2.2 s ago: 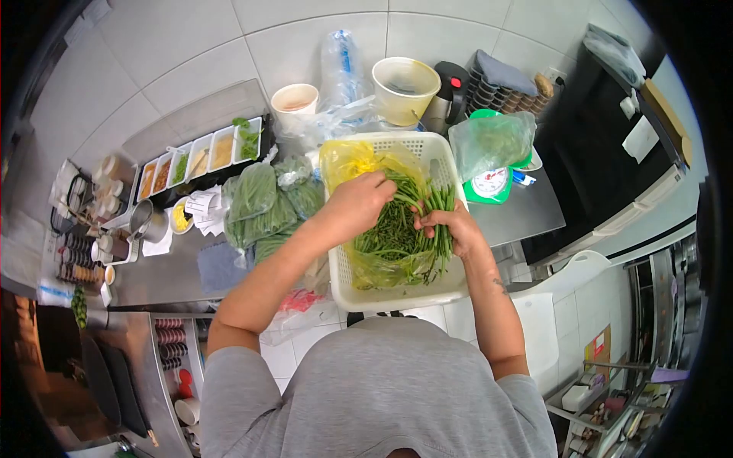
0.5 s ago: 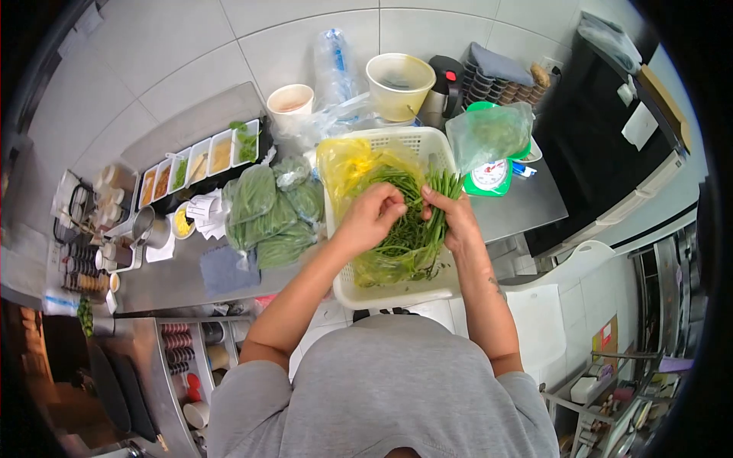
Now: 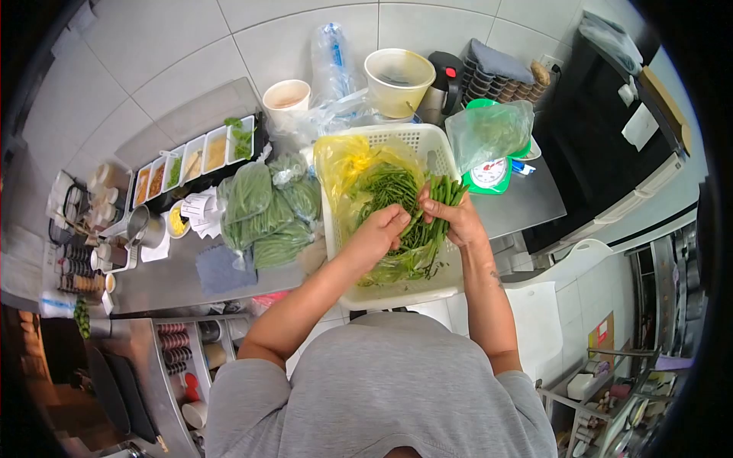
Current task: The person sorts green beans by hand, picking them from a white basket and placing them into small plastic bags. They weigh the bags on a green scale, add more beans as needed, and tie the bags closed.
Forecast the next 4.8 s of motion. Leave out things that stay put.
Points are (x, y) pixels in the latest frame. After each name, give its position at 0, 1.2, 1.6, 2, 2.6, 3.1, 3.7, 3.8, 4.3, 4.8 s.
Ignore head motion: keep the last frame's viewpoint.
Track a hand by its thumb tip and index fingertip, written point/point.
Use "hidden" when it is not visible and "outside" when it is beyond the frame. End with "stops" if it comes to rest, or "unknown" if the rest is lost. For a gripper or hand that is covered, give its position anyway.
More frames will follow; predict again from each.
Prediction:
clear plastic bag filled with green beans: (493, 132) (493, 132) (493, 132) (493, 132) (493, 132) (493, 132) (493, 132) (493, 132) (493, 132) (511, 122)
small bunch of green beans: (442, 206) (437, 206) (434, 209) (431, 210) (430, 209) (437, 212) (468, 192) (471, 177) (498, 137) (519, 135)
handful of green beans: hidden hidden hidden hidden hidden (424, 218) (409, 185) (408, 179) (431, 163) (476, 141)
left hand: (407, 215)/(407, 227) (403, 222)/(413, 227) (404, 228)/(412, 231) (404, 229)/(410, 231) (316, 238)/(316, 229) (443, 210)/(435, 176) (423, 185)/(428, 174) (422, 182)/(427, 169) (437, 179)/(440, 155) (466, 157)/(471, 141)
right hand: (425, 202)/(427, 194) (418, 204)/(421, 198) (412, 212)/(416, 203) (410, 215)/(413, 206) (426, 181)/(412, 181) (453, 179)/(428, 170) (449, 182)/(449, 185) (451, 170)/(465, 165) (479, 133)/(484, 135) (500, 126)/(499, 122)

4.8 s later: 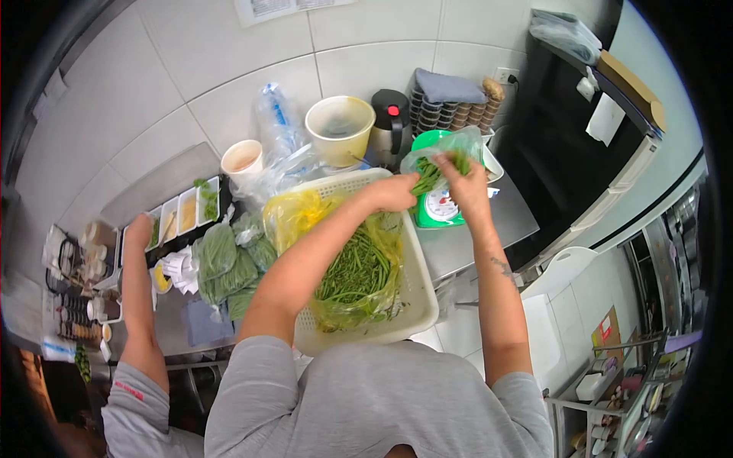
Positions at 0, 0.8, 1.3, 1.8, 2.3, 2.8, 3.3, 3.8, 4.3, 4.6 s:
clear plastic bag filled with green beans: (451, 153) (453, 142) (440, 144) (433, 143) (440, 140) (436, 146) stops
small bunch of green beans: (460, 166) (439, 154) (460, 139) (471, 131) (480, 123) (503, 150) (404, 229) (389, 237) (395, 229) (426, 171)
a few green beans: hidden hidden hidden hidden hidden hidden hidden hidden (372, 208) (383, 167)
left hand: (411, 198)/(417, 180) (459, 151)/(461, 138) (439, 162)/(442, 155) (446, 151)/(440, 143) (437, 159)/(440, 144) (377, 165)/(376, 164) (398, 247)/(387, 229) (376, 232)/(374, 221) (361, 211)/(357, 216) (375, 168)/(370, 174)
right hand: (439, 161)/(439, 156) (426, 153)/(428, 146) (444, 136)/(444, 138) (456, 127)/(456, 121) (464, 126)/(467, 128) (497, 126)/(490, 133) (408, 204)/(387, 210) (402, 204)/(374, 209) (398, 204)/(391, 210) (415, 168)/(427, 159)

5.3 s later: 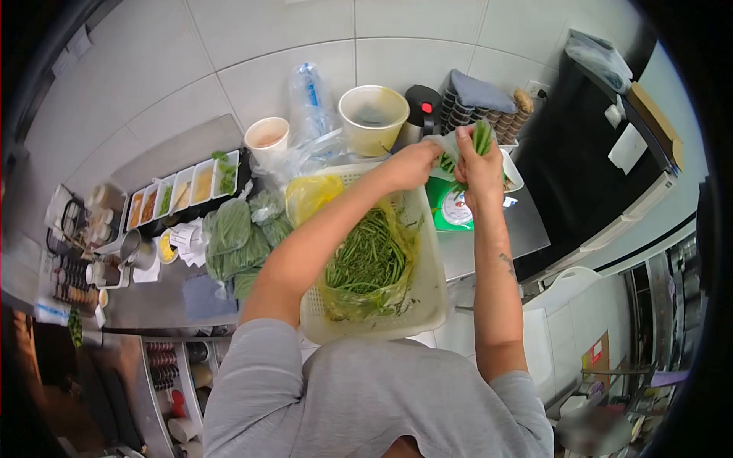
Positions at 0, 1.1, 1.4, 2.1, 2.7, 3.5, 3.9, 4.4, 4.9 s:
clear plastic bag filled with green beans: (460, 147) (450, 155) (451, 158) (470, 150) (451, 156) (401, 223) (361, 225) (321, 235) (324, 232)
small bunch of green beans: (476, 147) (372, 112) (372, 112) (366, 110) (374, 110) stops
left hand: (436, 162)/(440, 155) (384, 191)/(382, 190) (371, 144)/(371, 137) (352, 113)/(350, 110) (343, 186)/(342, 183) (399, 163)/(403, 160) (357, 200)/(340, 152) (319, 238)/(310, 207) (278, 219)/(283, 208)
right hand: (461, 130)/(460, 133) (452, 159)/(443, 123) (450, 161)/(450, 133) (380, 119)/(378, 114) (458, 151)/(447, 136) (428, 158)/(421, 137) (362, 140)/(354, 139) (343, 221)/(332, 213) (357, 227)/(352, 211)

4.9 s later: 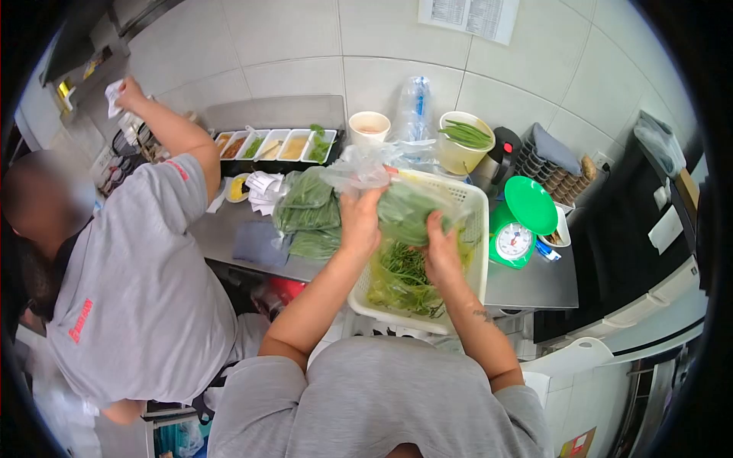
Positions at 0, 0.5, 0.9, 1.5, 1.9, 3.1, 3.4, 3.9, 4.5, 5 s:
clear plastic bag filled with green beans: (407, 208) (406, 207) (411, 214) (402, 220) (399, 245) (415, 234) (422, 236) (434, 235) (419, 250) (421, 255)
left hand: (381, 178)/(386, 172) (367, 177)/(375, 174) (383, 185)/(389, 190) (397, 171)/(401, 186) (391, 212)/(387, 219) (424, 270)/(422, 251) (423, 254)/(418, 248) (433, 207)/(438, 197) (421, 234)/(428, 211) (419, 237)/(427, 214)
right hand: (437, 211)/(430, 204) (449, 199)/(428, 190) (436, 209)/(436, 196) (394, 244)/(402, 209) (401, 280)/(409, 229) (437, 219)/(429, 218) (435, 217)/(428, 219) (450, 215)/(449, 205) (430, 236)/(430, 228) (426, 236)/(423, 238)

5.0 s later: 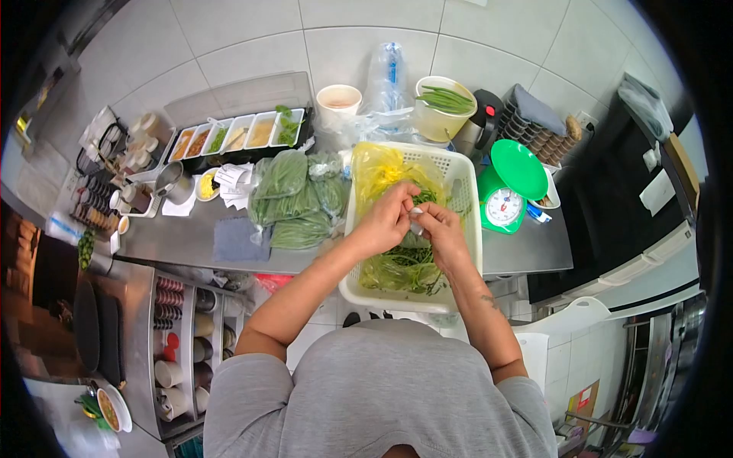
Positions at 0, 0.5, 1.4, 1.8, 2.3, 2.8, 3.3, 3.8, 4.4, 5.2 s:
clear plastic bag filled with green beans: (412, 235) (411, 228) (520, 164) (524, 168) (522, 166) (527, 158) (315, 228) (263, 226) (232, 209) (235, 213)
small clear plastic bag: hidden hidden hidden hidden hidden hidden hidden hidden (351, 123) (391, 152)
left hand: (408, 216)/(414, 191) (406, 207)/(405, 204) (426, 242)/(431, 224) (394, 247)/(396, 232) (369, 244)/(369, 230) (377, 238)/(373, 225) (295, 210)/(290, 183) (246, 223)/(238, 213) (255, 175)/(251, 171) (398, 129)/(380, 129)
right hand: (415, 214)/(412, 217) (410, 214)/(413, 201) (547, 152)/(536, 156) (555, 168)/(576, 164) (543, 178)/(538, 139) (535, 166)/(539, 146) (321, 220)/(331, 181) (259, 227)/(261, 200) (399, 202)/(396, 187) (410, 173)/(420, 153)

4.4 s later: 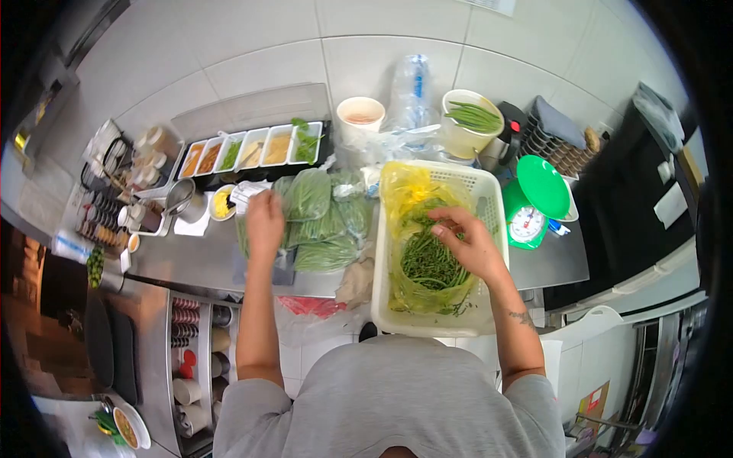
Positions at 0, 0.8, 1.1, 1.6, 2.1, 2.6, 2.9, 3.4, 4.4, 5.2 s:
small clear plastic bag: (384, 147) (428, 180) (413, 194) (427, 227) (467, 245) (471, 222) (480, 196) (465, 206) (452, 192) (538, 181)
small bunch of green beans: (473, 117) (473, 117) (473, 117) (473, 117) (479, 117) (478, 116) (484, 116) (449, 215) (455, 196) (540, 196)
left hand: (277, 199)/(272, 194) (436, 156)/(415, 154) (403, 215)/(402, 190) (405, 212)/(415, 206) (484, 125)/(478, 100) (477, 121)/(476, 111) (478, 120)/(481, 110) (446, 220)/(459, 209) (450, 212)/(462, 182) (490, 253)/(508, 226)
right hand: (435, 232)/(431, 216) (448, 204)/(457, 182) (438, 200)/(443, 191) (452, 228)/(449, 213) (490, 243)/(488, 223) (496, 220)/(491, 210) (499, 198)/(493, 194) (483, 200)/(477, 196) (467, 229)/(486, 201) (541, 172)/(537, 162)

